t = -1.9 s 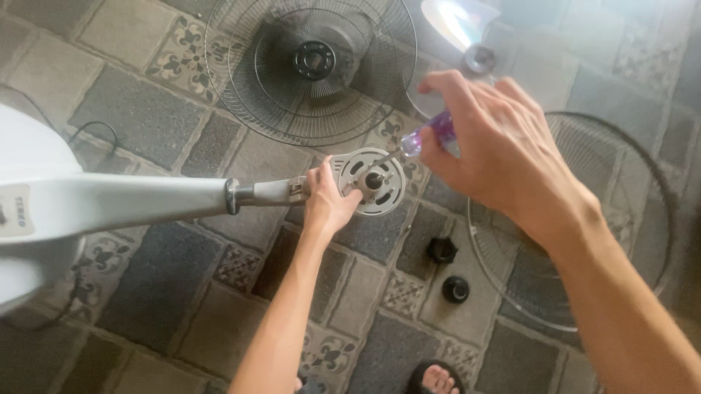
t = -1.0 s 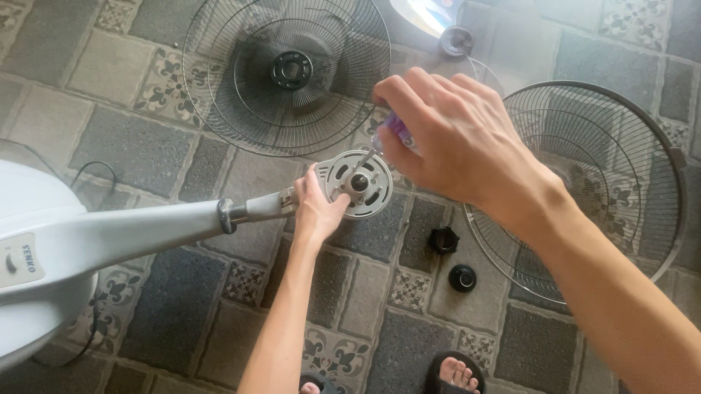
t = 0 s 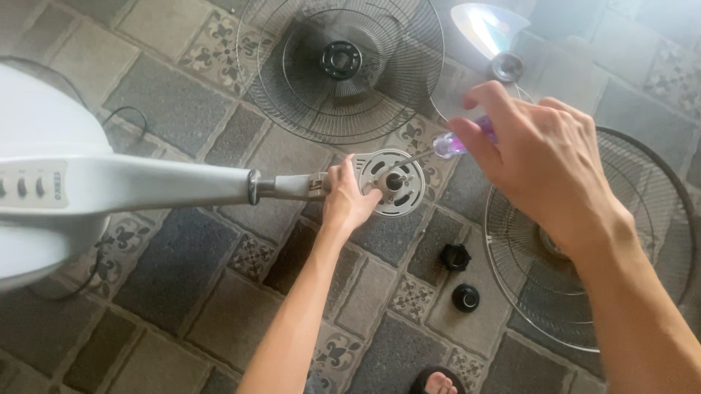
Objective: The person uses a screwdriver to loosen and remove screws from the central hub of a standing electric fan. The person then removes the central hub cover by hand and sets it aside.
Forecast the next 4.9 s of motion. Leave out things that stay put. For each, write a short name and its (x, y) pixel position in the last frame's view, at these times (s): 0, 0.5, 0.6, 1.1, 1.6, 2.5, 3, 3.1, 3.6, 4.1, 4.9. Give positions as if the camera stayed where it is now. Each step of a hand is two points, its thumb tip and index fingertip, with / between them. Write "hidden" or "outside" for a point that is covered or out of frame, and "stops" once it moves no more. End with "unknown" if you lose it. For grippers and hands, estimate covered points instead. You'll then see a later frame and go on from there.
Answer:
left hand: (378, 194)/(346, 151) (377, 196)/(345, 153) (379, 195)/(346, 151) (377, 196)/(345, 153) (378, 195)/(347, 152) (374, 194)/(344, 150) (373, 193)/(342, 150) (373, 193)/(344, 150) (374, 193)/(343, 150) (374, 193)/(342, 150) (372, 164)/(384, 148)
right hand: (457, 122)/(468, 100) (459, 119)/(461, 102) (458, 128)/(457, 101) (454, 126)/(453, 104) (448, 125)/(455, 103) (442, 128)/(442, 91) (450, 131)/(452, 97) (453, 135)/(447, 99) (456, 129)/(449, 92) (450, 125)/(450, 96) (435, 137)/(439, 93)

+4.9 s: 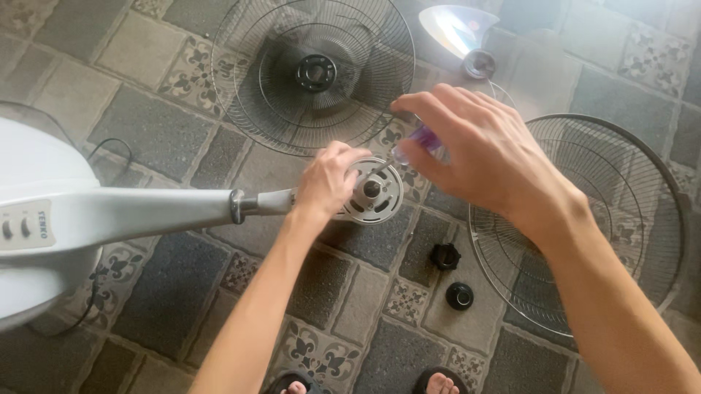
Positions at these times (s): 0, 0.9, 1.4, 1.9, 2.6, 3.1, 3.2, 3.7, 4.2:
purple-handled screwdriver: (403, 152) (416, 137) (409, 142) (418, 133) (410, 136) (447, 124) (482, 117) (583, 205) (608, 180)
small metal screw: hidden hidden hidden hidden hidden (369, 164) (375, 158) (459, 230) hidden
left hand: (356, 171)/(367, 154) (368, 176)/(371, 171) (371, 175)/(373, 171) (371, 181)/(372, 173) (370, 180)/(371, 173) (364, 166)/(367, 162) (372, 161)/(380, 153) (455, 232)/(458, 225) (423, 243)/(422, 240)
right hand: (400, 145)/(399, 101) (398, 130)/(404, 105) (397, 123)/(409, 102) (405, 123)/(409, 90) (392, 124)/(413, 102) (473, 87)/(474, 88) (525, 71)/(520, 83) (643, 170)/(634, 179) (676, 167)/(662, 177)

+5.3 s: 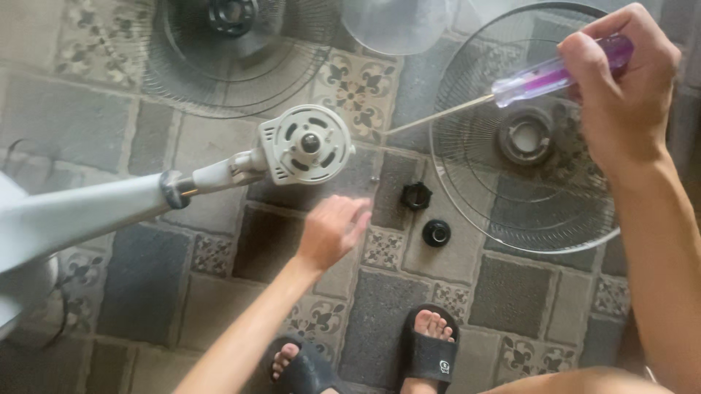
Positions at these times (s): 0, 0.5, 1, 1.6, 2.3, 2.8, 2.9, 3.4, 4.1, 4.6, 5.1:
purple-handled screwdriver: (508, 91) (390, 103) (377, 105) (354, 116) (308, 125) (310, 122) (309, 121) (303, 122) (290, 137) (303, 140) (313, 135)
left hand: (365, 218)/(363, 206) (280, 163)/(231, 139) (299, 170)/(241, 146) (300, 162)/(249, 121) (298, 158)/(250, 122) (296, 156)/(251, 119) (295, 157)/(252, 120) (295, 156)/(253, 120) (296, 159)/(252, 121) (295, 158)/(252, 120) (298, 161)/(254, 126)
right hand: (579, 45)/(580, 57) (416, 54)/(431, 62) (398, 65)/(418, 70) (362, 77)/(386, 84) (291, 95)/(336, 90) (298, 107)/(336, 84) (297, 107)/(333, 85) (289, 104)/(304, 84) (276, 142)/(283, 105) (288, 126)/(311, 96) (304, 124)/(320, 84)

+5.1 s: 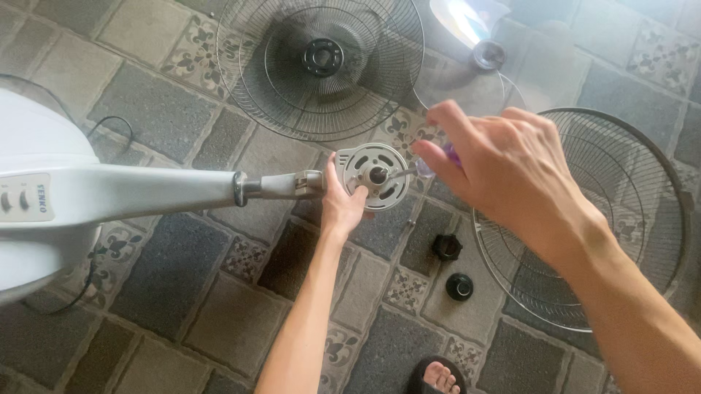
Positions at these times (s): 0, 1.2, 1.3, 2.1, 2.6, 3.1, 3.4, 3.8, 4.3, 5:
purple-handled screwdriver: (428, 165) (425, 157) stops
right hand: (427, 155)/(442, 129) (424, 147)/(429, 125) (425, 144)/(437, 129) (416, 149)/(432, 119) (420, 142)/(430, 136) (427, 143)/(432, 129) (426, 150)/(430, 125) (434, 144)/(438, 128) (432, 132)/(435, 112) (422, 137)/(429, 120)

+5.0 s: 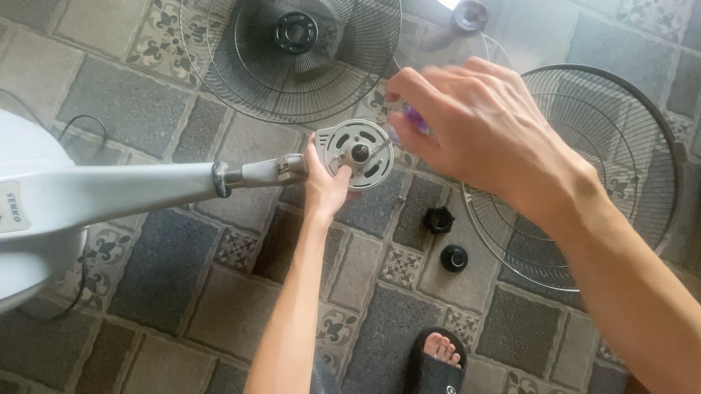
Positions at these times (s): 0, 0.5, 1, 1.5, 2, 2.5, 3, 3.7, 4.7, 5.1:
right hand: (391, 112)/(398, 93) (401, 112)/(407, 96) (394, 115)/(406, 88) (394, 114)/(405, 92) (395, 104)/(407, 98) (403, 108)/(390, 83) (394, 122)/(395, 91) (404, 110)/(399, 77) (390, 118)/(396, 83) (395, 114)/(402, 73)

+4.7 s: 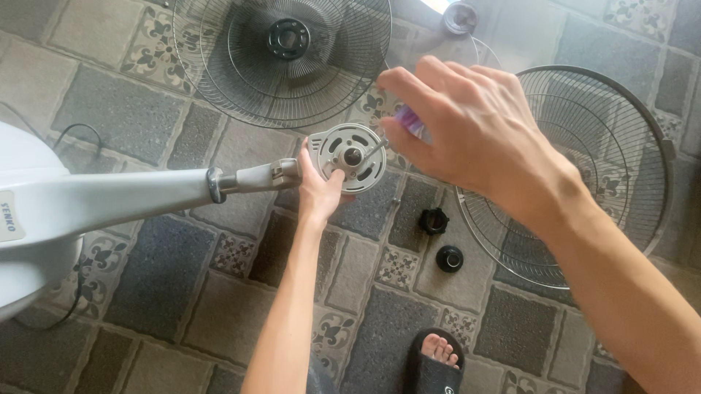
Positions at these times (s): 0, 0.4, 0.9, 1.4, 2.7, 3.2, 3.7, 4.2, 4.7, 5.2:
purple-handled screwdriver: (394, 130) (400, 128) (404, 133) (399, 132) (406, 133) (403, 131) (404, 133) (415, 133) (419, 129) (411, 134)
left hand: (340, 173)/(305, 136) (339, 172)/(304, 134) (339, 174)/(303, 136) (339, 174)/(301, 136) (338, 176)/(305, 140) (338, 174)/(304, 136) (340, 174)/(303, 136) (341, 177)/(300, 134) (371, 166)/(367, 141) (367, 161)/(364, 154)
right hand: (384, 119)/(390, 84) (389, 115)/(395, 74) (405, 113)/(419, 91) (406, 109)/(410, 87) (405, 107)/(401, 80) (402, 104)/(400, 73) (391, 115)/(397, 73) (407, 107)/(420, 77) (403, 112)/(411, 81) (404, 111)/(416, 84)

